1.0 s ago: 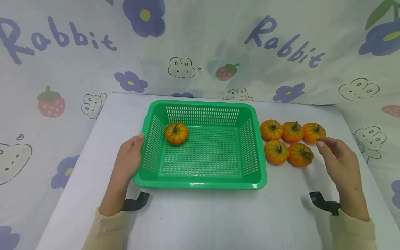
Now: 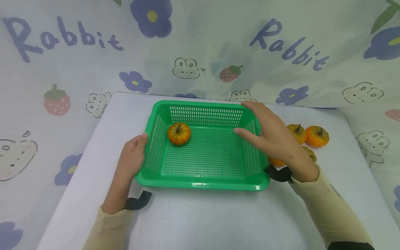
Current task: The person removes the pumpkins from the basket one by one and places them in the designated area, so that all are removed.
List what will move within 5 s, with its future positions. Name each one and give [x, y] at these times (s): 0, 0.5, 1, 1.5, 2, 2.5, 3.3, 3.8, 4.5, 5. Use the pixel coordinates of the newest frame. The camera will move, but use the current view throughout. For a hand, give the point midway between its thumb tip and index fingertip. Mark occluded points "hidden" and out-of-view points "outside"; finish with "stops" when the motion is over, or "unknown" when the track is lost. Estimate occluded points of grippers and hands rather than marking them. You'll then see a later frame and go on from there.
small orange pumpkin: [179, 134] [179, 134] [179, 134] [179, 134] [179, 133] [181, 133] [178, 139] [181, 130] [192, 127] [207, 131]
right hand: [232, 116] [187, 125] [178, 132] [174, 133] [174, 134] [175, 135] [173, 141] [176, 131] [188, 128] [204, 133]

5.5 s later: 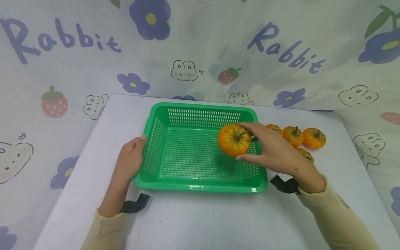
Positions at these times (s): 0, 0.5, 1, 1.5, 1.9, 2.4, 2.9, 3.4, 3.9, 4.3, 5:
small orange pumpkin: [234, 140] [262, 146] [299, 146] [320, 154] [329, 157] [337, 159] [337, 160] [330, 161] [326, 161] [324, 160] [322, 160]
right hand: [230, 142] [259, 148] [297, 151] [317, 156] [327, 158] [337, 162] [338, 164] [332, 165] [327, 164] [323, 164] [321, 163]

